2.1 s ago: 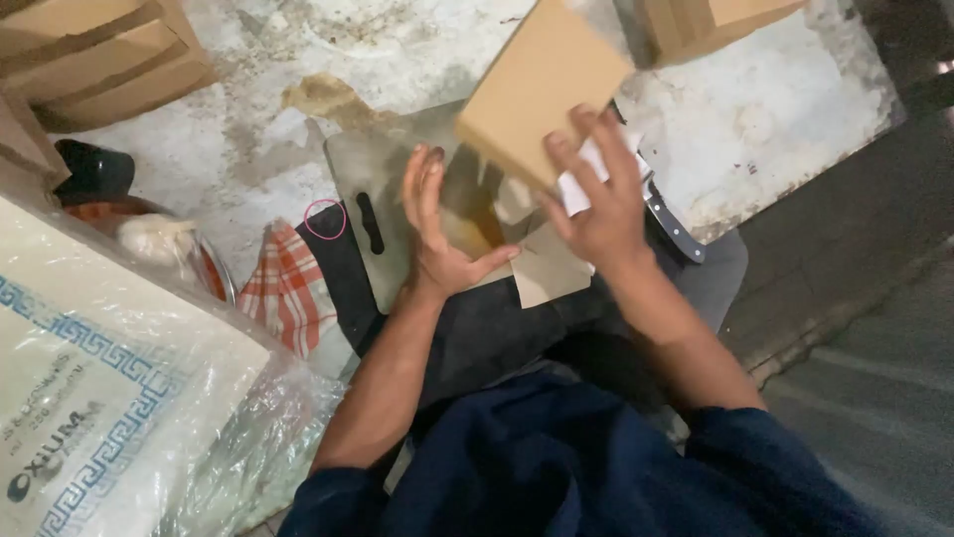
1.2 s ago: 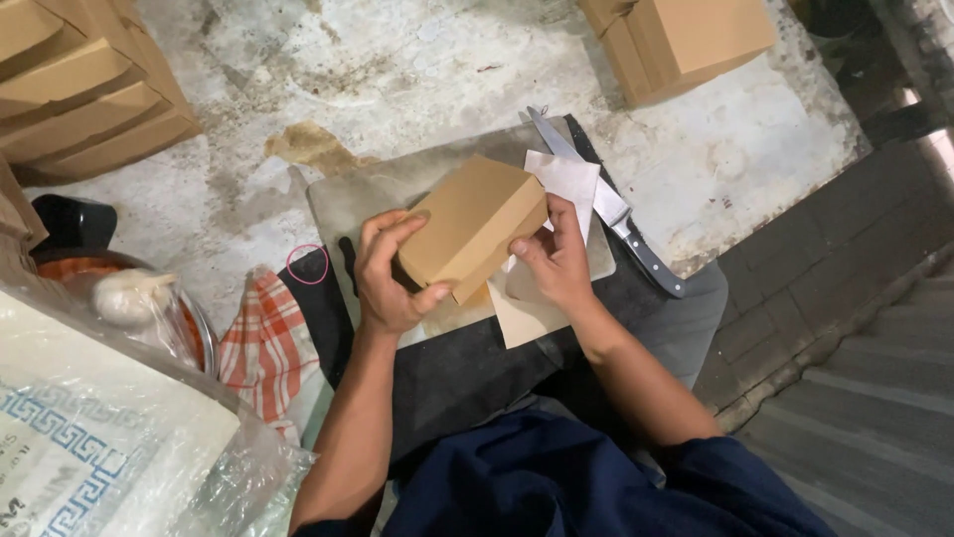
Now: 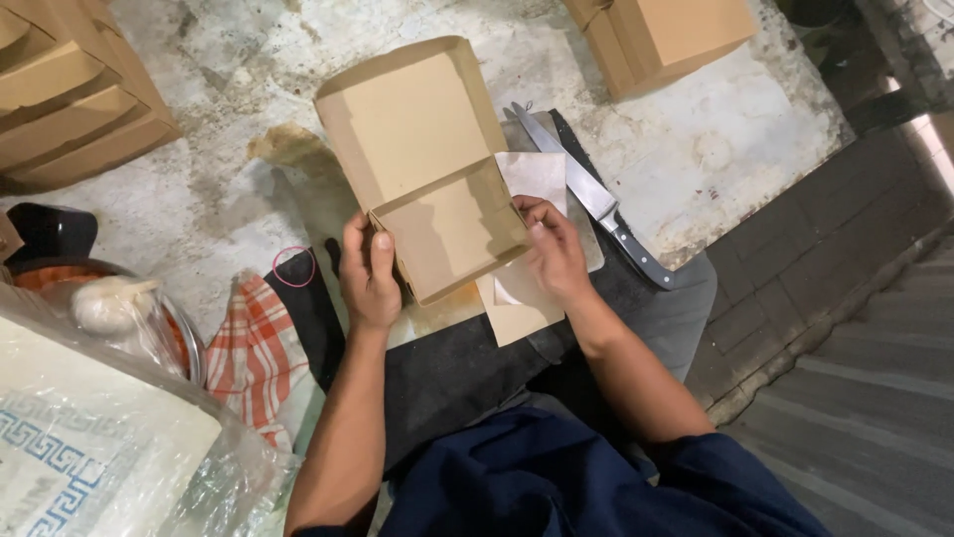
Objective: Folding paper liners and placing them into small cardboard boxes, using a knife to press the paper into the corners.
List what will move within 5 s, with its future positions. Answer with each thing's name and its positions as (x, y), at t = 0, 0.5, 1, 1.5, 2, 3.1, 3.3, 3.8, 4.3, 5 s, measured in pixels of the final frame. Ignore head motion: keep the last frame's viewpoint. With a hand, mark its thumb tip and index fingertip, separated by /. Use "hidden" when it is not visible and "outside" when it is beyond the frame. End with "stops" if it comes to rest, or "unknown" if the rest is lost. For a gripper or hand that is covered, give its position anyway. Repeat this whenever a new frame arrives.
brown cardboard box: (426, 179) (435, 192) (443, 191) (439, 195) (454, 188) (457, 196) (459, 198) (462, 196) (463, 194) (438, 212)
small brown paper liner: (534, 186) (531, 224) (591, 232) (528, 223) (446, 234) (414, 284) (412, 288) (423, 279) (422, 278) (456, 274)
left hand: (379, 232)/(372, 207) (383, 230)/(376, 198) (396, 242)/(381, 191) (410, 253)/(381, 205) (417, 251)/(360, 202) (446, 296)/(428, 280) (452, 297)/(418, 298) (457, 287)/(417, 292) (470, 299)/(433, 292) (388, 240)/(346, 199)
right hand: (532, 223)/(528, 232) (520, 315)/(529, 252) (648, 237)/(651, 236) (623, 193)/(646, 157) (552, 210)/(564, 185) (526, 223)/(511, 244) (535, 234)/(503, 249) (539, 258)/(509, 264) (537, 270)/(511, 260) (527, 270)/(553, 218)

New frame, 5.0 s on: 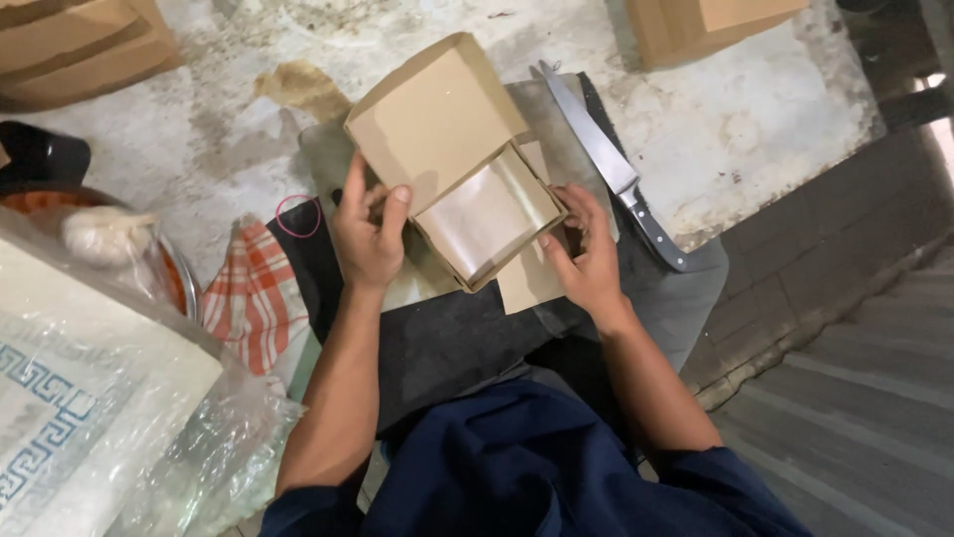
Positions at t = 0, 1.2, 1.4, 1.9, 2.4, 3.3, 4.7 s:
brown cardboard box: (456, 164) (515, 166) (518, 165) (518, 161) (511, 155) (474, 175) outside
left hand: (400, 190)/(359, 141) (456, 229)/(476, 189) (460, 231)/(477, 191) (461, 233)/(474, 191) (473, 222)/(481, 194) (501, 260)/(494, 235) (449, 205)/(440, 203)
right hand: (541, 235)/(574, 183) (504, 242)/(522, 205) (509, 236)/(520, 209) (518, 231)/(521, 210) (528, 226)/(524, 207) (525, 225)/(534, 197) outside

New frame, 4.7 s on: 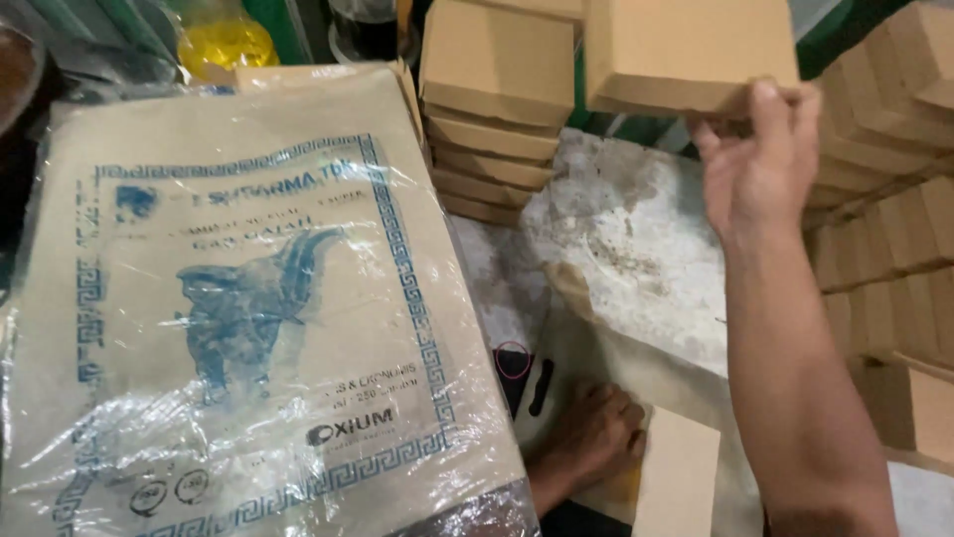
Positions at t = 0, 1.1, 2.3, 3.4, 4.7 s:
brown cardboard box: (689, 54) (499, 72) hidden hidden hidden
brown cardboard box: (921, 410) (921, 410) (921, 410) hidden (767, 471)
left hand: (640, 434)/(631, 427) (648, 445)/(627, 440) (660, 468)/(647, 458) (683, 475)/(668, 458) (727, 518)/(713, 456)
right hand: (760, 88)/(766, 92) (657, 421)/(660, 412) outside unknown

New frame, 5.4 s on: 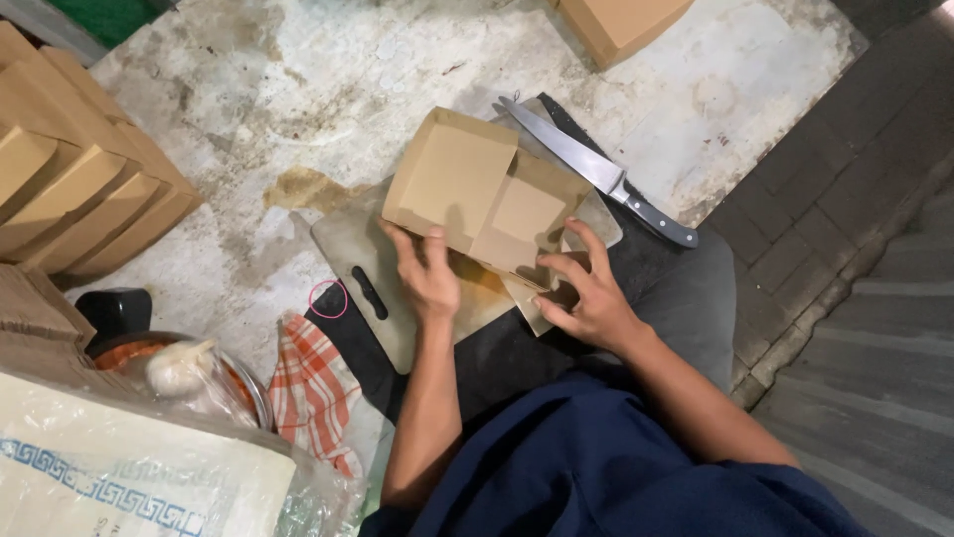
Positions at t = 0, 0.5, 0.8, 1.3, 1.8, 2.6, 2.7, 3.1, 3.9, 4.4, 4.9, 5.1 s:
brown cardboard box: (483, 197) (455, 192) (469, 196) (510, 198) (510, 202) (516, 202) (517, 200) (514, 200) (502, 202) (540, 217) (549, 225) (548, 222)
small brown paper liner: hidden hidden hidden hidden hidden hidden hidden hidden (516, 254) (539, 243) hidden hidden
small brown paper liner: (529, 306) (540, 286) (601, 278) (595, 238) (524, 260) (521, 258) (517, 263) (514, 261) (500, 261) (528, 249) hidden hidden
left hand: (437, 229)/(384, 214) (405, 236)/(381, 212) (411, 236)/(407, 213) (461, 259)/(431, 214) (502, 258)/(491, 235) (531, 282)/(493, 288) (529, 281)/(492, 285) (525, 282)/(488, 285) (455, 238)/(394, 208) (475, 261)/(482, 229) (509, 284)/(521, 241) (545, 293)/(534, 244)
right hand: (532, 295)/(539, 256) (559, 319)/(556, 299) (660, 269)/(669, 256) (637, 224)/(665, 198) (591, 234)/(611, 214) (566, 258)/(585, 250) (563, 265)/(583, 259) (564, 263)/(578, 232) (548, 284)/(597, 198) (581, 251)/(635, 190) stops

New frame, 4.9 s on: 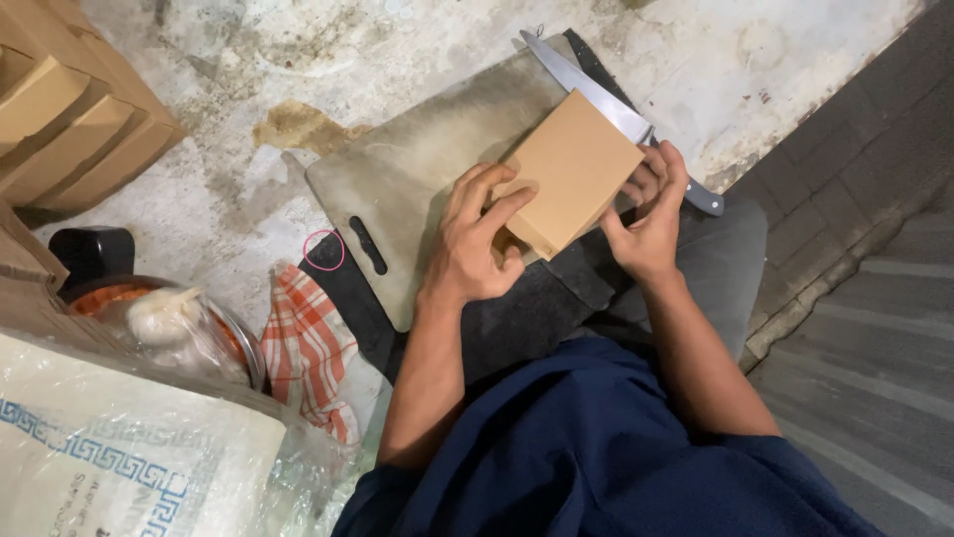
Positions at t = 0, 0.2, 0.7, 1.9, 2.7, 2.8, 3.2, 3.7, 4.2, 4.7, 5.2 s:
brown cardboard box: (566, 175) (566, 171) (556, 166) outside outside outside outside outside outside hidden hidden
left hand: (516, 239)/(534, 191) (555, 250)/(549, 195) (539, 239)/(540, 200) (503, 194)/(453, 149) (486, 203)/(453, 179) (498, 192)/(457, 154) (508, 191)/(467, 155) (485, 171)/(463, 172) (503, 174)/(478, 177) (593, 363)/(583, 349) outside
right hand: (595, 198)/(671, 145) (593, 200)/(669, 144) (596, 200)/(653, 141) outside outside (130, 33)/outside (496, 115)/(489, 69) (597, 261)/(584, 218) (601, 257)/(586, 217) (611, 261)/(603, 226) (617, 282)/(609, 244)

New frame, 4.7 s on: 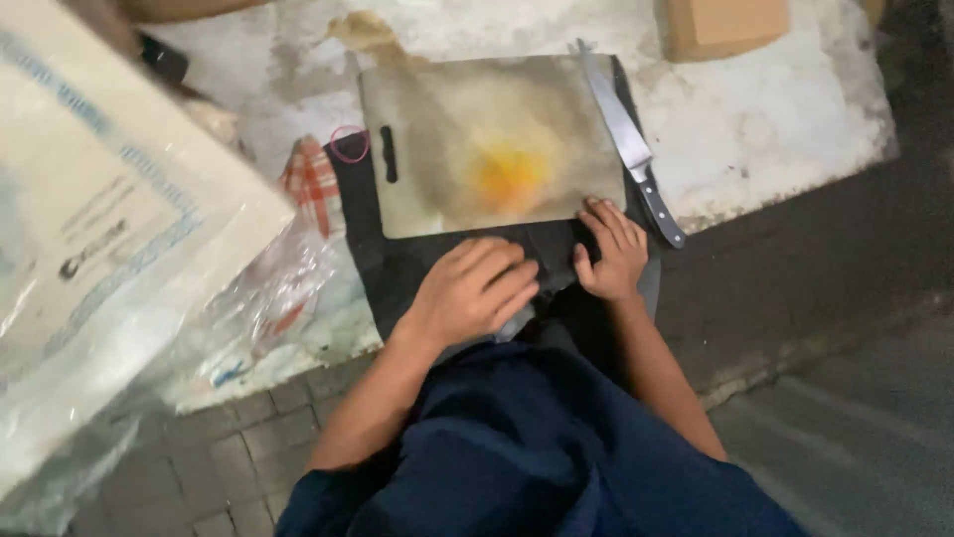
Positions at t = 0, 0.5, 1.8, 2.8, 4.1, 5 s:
large glossy brown paper sheet: hidden hidden hidden (256, 447) (553, 188) (501, 209)
left hand: (534, 275)/(531, 262) (228, 387)/(155, 413) (137, 351)/(111, 339) (552, 514)/(519, 488) (546, 302)/(560, 293) (418, 298)/(432, 290)
right hand: (575, 244)/(579, 213) (574, 258)/(579, 227) (580, 260)/(580, 239) (585, 249)/(584, 232) (700, 260)/(703, 254) (606, 283)/(606, 271)

